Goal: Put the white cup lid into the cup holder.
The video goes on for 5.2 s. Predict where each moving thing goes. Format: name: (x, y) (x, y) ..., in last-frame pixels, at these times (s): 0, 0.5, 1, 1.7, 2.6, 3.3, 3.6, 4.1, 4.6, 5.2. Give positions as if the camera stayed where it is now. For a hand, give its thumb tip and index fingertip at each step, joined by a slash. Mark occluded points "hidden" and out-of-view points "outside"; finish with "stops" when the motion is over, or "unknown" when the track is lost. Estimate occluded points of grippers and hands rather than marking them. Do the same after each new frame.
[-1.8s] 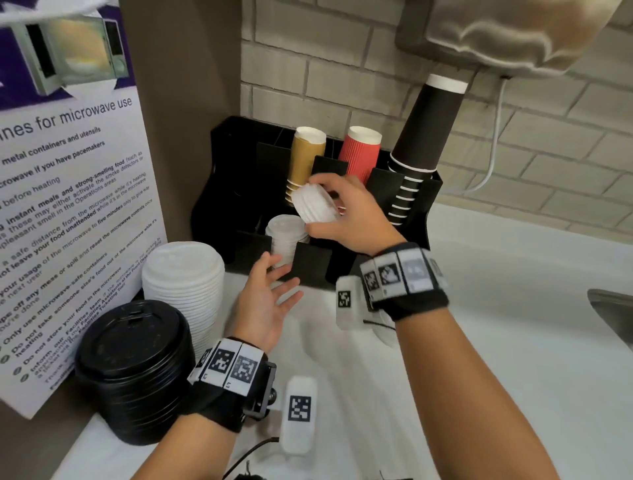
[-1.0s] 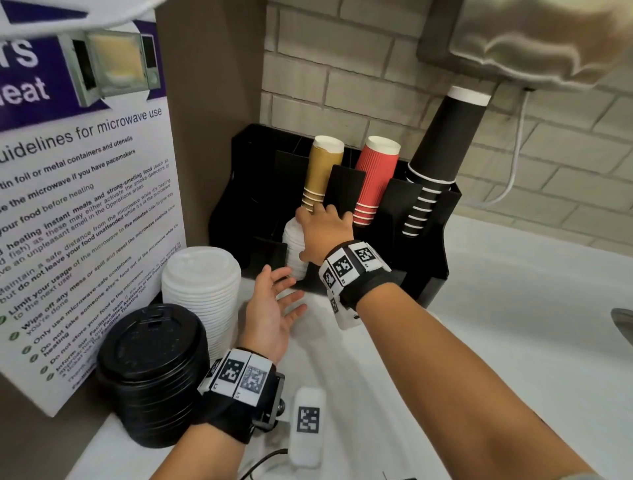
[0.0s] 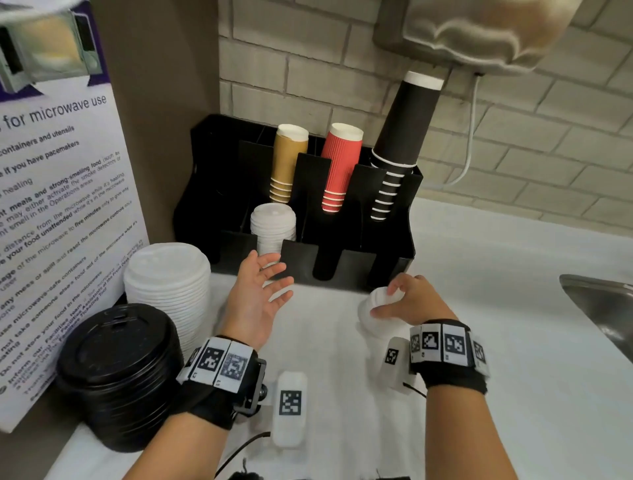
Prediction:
small white lids, second bunch: (383, 302) (366, 266) (314, 261) (264, 203) (271, 209) (271, 209) (271, 209) (271, 209) (271, 209) hidden
small white lids, third bunch: hidden hidden hidden hidden hidden (380, 303) (384, 291) (317, 261) (282, 192) (263, 211)
left hand: (255, 251)/(281, 255) (305, 258)/(307, 249) (305, 261)/(306, 240) (261, 253)/(271, 250) (263, 254)/(274, 252) (270, 252)/(280, 249) (271, 253)/(280, 250) (326, 280)/(306, 230) (267, 252)/(271, 246) (270, 253)/(277, 248)
right hand: (373, 313)/(387, 294) (353, 281)/(365, 250) (306, 287)/(306, 241) (266, 218)/(262, 192) (315, 208)/(316, 196) (367, 322)/(386, 289) (371, 305)/(387, 281) (315, 271)/(312, 235) (274, 208)/(282, 180) (272, 231)/(268, 197)

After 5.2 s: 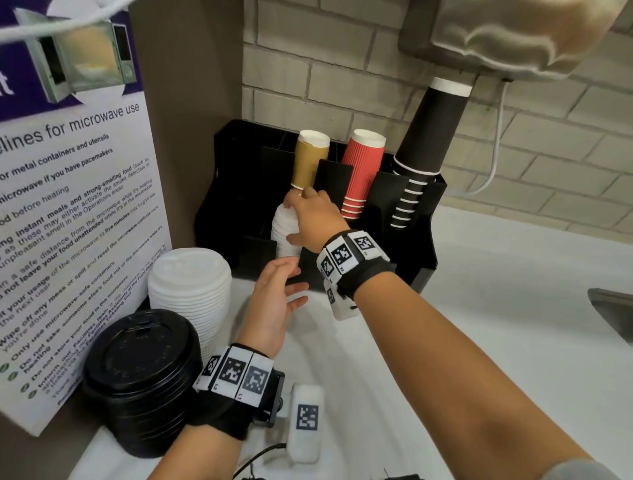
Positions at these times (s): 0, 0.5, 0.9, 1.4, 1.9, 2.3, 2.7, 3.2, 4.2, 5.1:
small white lids, third bunch: (285, 218) (297, 212) (297, 212) (297, 212) (297, 212) (297, 212) (297, 212) (297, 212) (297, 212) hidden
small white lids, fourth bunch: (395, 329) (395, 329) (395, 329) (391, 327) (354, 283) (345, 278) (338, 272) (337, 273) (308, 195) (287, 208)
left hand: (290, 261)/(297, 255) (293, 261)/(301, 256) (294, 265)/(302, 259) (293, 260)/(300, 257) (360, 303)/(339, 242) (350, 303)/(333, 242) (350, 296)/(329, 239) (345, 295)/(324, 237) (297, 259)/(298, 253) (295, 265)/(300, 259)
right hand: (292, 237)/(288, 203) (299, 223)/(303, 188) (416, 296)/(416, 301) (388, 348)/(396, 311) (340, 301)/(335, 255) (336, 292)/(333, 252) (336, 286)/(329, 243) (343, 282)/(339, 244) (302, 215)/(297, 175) (291, 226)/(287, 193)

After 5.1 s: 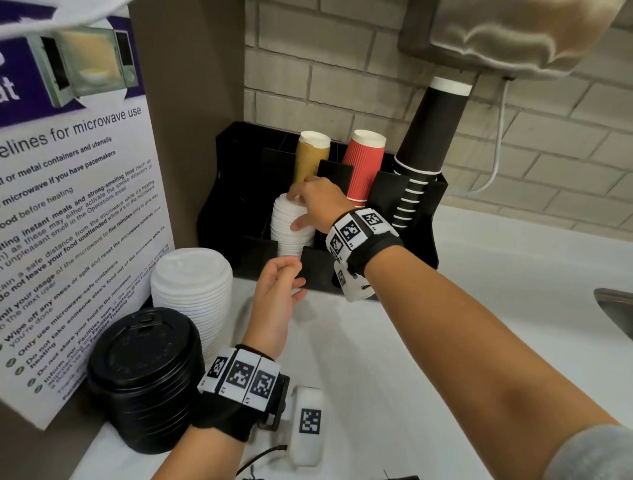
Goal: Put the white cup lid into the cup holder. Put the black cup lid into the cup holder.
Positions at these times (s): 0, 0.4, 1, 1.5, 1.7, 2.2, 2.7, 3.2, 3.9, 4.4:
tall stack of black lids: (145, 379) (145, 379) (166, 374) (184, 370) (201, 381) (324, 326) (304, 304) stops
black lids, first bunch: hidden hidden hidden hidden hidden hidden (302, 266) (292, 265) (311, 235) (317, 219)
left hand: (295, 264)/(300, 258) (294, 263)/(301, 257) (305, 270)/(287, 273) (202, 389)/(143, 321) (216, 404)/(180, 336) (334, 335)/(311, 262) (283, 225)/(284, 212) (256, 233)/(264, 225) (332, 272)/(292, 197) (334, 264)/(284, 194)
right hand: (292, 226)/(288, 193) (287, 217)/(284, 198) (270, 297)/(275, 280) (174, 432)/(184, 378) (182, 443)/(184, 376) (305, 356)/(305, 298) (329, 268)/(324, 232) (291, 298)/(273, 249) (318, 246)/(300, 200) (316, 244)/(310, 195)

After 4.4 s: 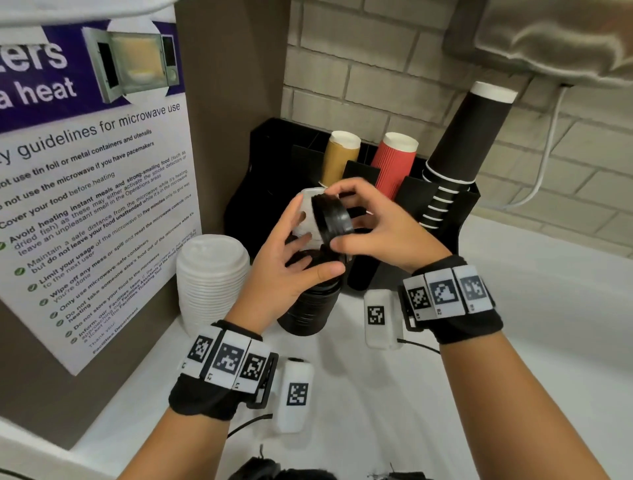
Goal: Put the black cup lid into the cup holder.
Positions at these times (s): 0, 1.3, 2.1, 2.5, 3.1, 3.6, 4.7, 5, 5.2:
black lids, second bunch: hidden (314, 269) (328, 241) (319, 246) (323, 246) (382, 217) (360, 266) hidden hidden
left hand: (341, 265)/(302, 192) (287, 230)/(286, 212) (325, 265)/(300, 206) (327, 277)/(305, 208) (332, 284)/(309, 207) (306, 236)/(297, 202) (286, 233)/(287, 215) (283, 236)/(283, 218) (283, 237)/(283, 219)
right hand: (328, 244)/(328, 195) (306, 259)/(331, 244) (320, 248)/(338, 220) (324, 244)/(322, 203) (320, 267)/(322, 214) (365, 236)/(385, 196) (359, 256)/(354, 234) (291, 292)/(314, 264) (286, 302)/(311, 267)

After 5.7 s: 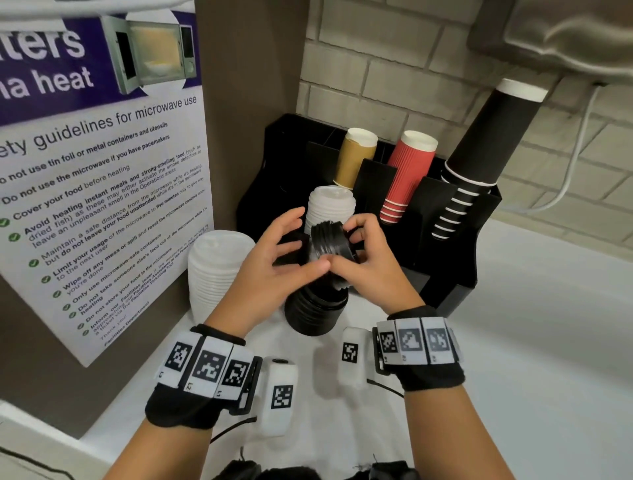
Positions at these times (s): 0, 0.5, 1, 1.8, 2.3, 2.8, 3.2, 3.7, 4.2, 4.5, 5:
black lids, third bunch: (332, 249) (330, 252) (332, 252) (331, 253) (392, 222) (375, 255) (372, 265) (374, 261) (376, 255) hidden hidden
black lids, fourth bunch: hidden hidden hidden hidden (323, 285) (323, 285) (323, 285) (323, 284) (315, 281) (333, 249) (341, 255)
left hand: (324, 265)/(306, 206) (336, 287)/(319, 212) (342, 288)/(322, 214) (346, 292)/(328, 212) (311, 238)/(295, 203) (307, 236)/(306, 214) (304, 234)/(302, 216) (302, 237)/(302, 218) (302, 236)/(300, 219) (335, 272)/(310, 208) (346, 305)/(328, 212)
right hand: (321, 259)/(342, 230) (330, 260)/(327, 214) (334, 264)/(332, 218) (328, 276)/(331, 223) (374, 243)/(401, 207) (369, 278)/(369, 240) (376, 273)/(372, 243) (322, 275)/(337, 260) (302, 304)/(320, 267) (323, 261)/(340, 225) (336, 274)/(341, 220)

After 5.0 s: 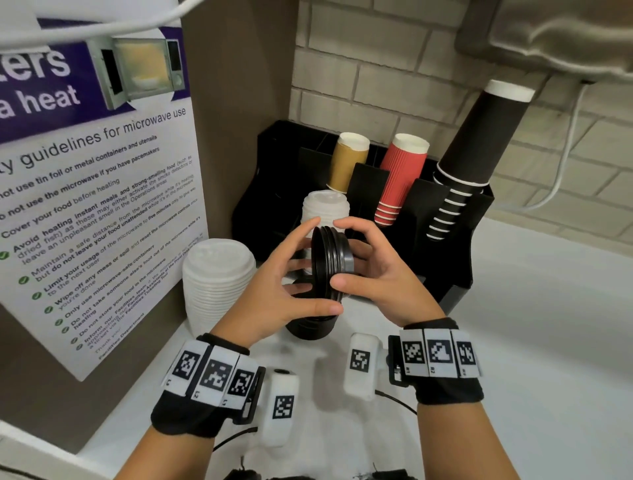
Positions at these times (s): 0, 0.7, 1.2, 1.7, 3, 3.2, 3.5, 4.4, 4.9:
black lids, fourth bunch: (331, 262) (324, 260) (376, 241) (372, 255) hidden hidden hidden hidden hidden
black lids, fifth bunch: hidden hidden (314, 295) (314, 295) (320, 260) (324, 257) (324, 262) (388, 205) (376, 244)
left hand: (340, 311)/(320, 217) (344, 305)/(314, 217) (310, 255)/(302, 226) (306, 255)/(301, 231) (325, 275)/(304, 221) (333, 293)/(311, 218) (330, 295)/(314, 222) (314, 255)/(282, 205) (305, 248)/(298, 219)
right hand: (329, 279)/(333, 225) (323, 277)/(327, 228) (373, 265)/(377, 226) (366, 273)/(368, 237) (315, 274)/(330, 242) (320, 269)/(323, 227) (327, 268)/(325, 230) (370, 220)/(403, 188) (370, 270)/(367, 234)

